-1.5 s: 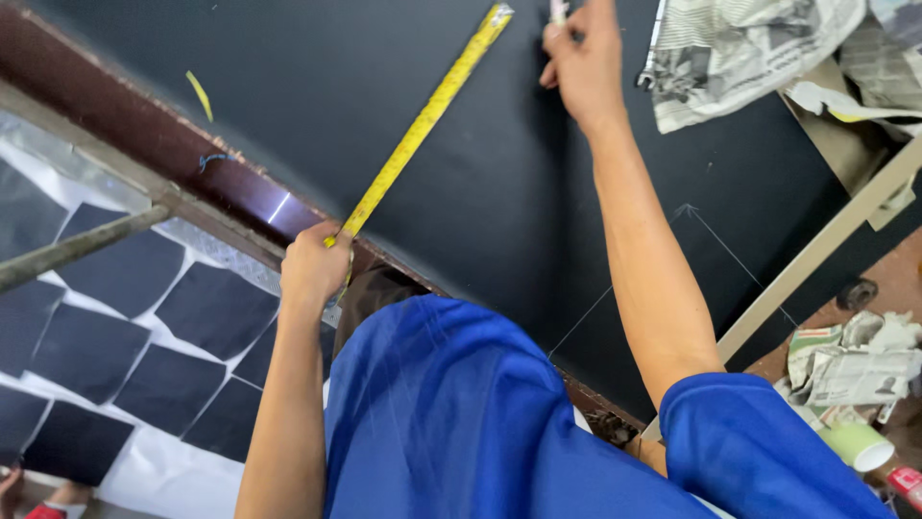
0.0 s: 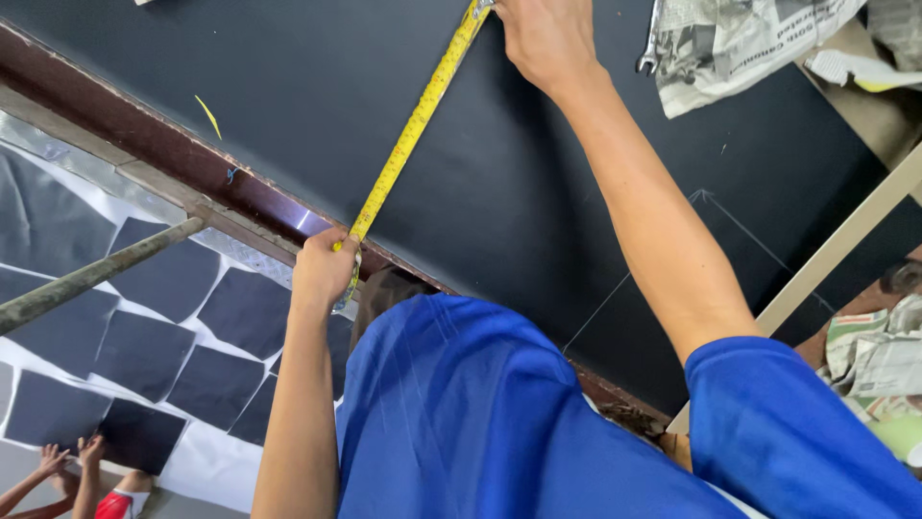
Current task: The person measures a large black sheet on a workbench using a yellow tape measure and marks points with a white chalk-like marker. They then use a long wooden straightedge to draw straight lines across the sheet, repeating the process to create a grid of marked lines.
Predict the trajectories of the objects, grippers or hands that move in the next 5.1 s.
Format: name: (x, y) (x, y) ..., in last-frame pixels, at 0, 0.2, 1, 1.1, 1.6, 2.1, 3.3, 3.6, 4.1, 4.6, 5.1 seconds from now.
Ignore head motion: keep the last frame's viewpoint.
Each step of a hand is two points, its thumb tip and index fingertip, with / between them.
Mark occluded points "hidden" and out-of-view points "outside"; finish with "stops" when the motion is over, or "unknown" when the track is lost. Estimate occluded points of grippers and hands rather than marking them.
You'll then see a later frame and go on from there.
yellow tape measure: (347, 254) (347, 256) (345, 3) outside outside stops
long wooden straightedge: (831, 254) (831, 254) (817, 237) (836, 252) (645, 166) (663, 125) (674, 133) (672, 136) (662, 126) (668, 113) (655, 104)
white chalk marker: hidden hidden hidden hidden (726, 215) (730, 201) (734, 223) (735, 230) (735, 227) (741, 166) outside
left hand: (351, 238)/(348, 236) (351, 238)/(346, 234) (355, 3)/outside outside outside (465, 10)/outside (455, 13)/outside (461, 14)/outside (463, 4)/outside (477, 3)/outside (493, 33)/outside

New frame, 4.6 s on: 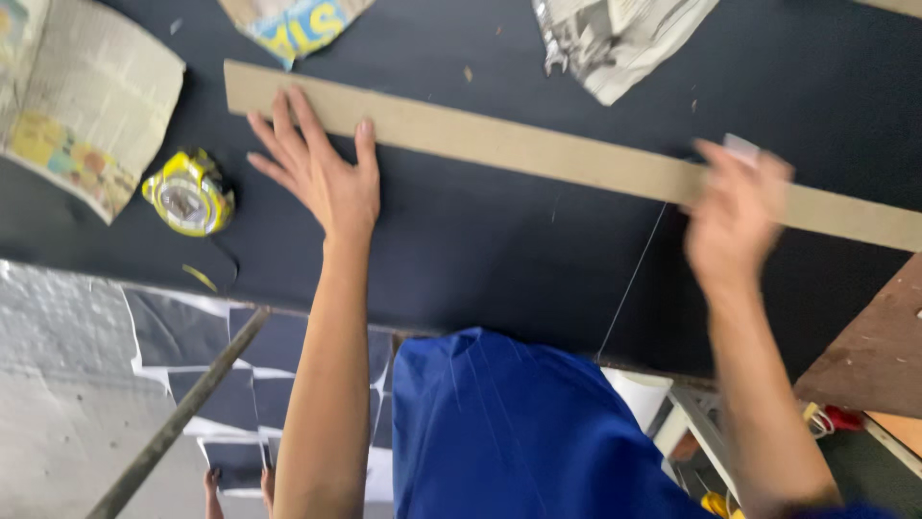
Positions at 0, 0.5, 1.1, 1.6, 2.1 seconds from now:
yellow tape measure: (189, 195) (189, 195) (189, 195) (189, 195) (173, 180)
long wooden straightedge: (579, 160) (565, 165) (541, 162) (550, 155) (608, 151)
white chalk marker: (740, 148) (365, 92) (578, 117) (775, 140) (743, 152)
left hand: (368, 123)/(295, 86) (399, 135)/(297, 88) (397, 155)/(293, 110) (385, 147)/(279, 102) (234, 193)/(199, 138)
right hand: (711, 173)/(702, 146) (372, 88)/(365, 84) (644, 165)/(625, 158) (764, 169)/(746, 149) (719, 195)/(734, 179)

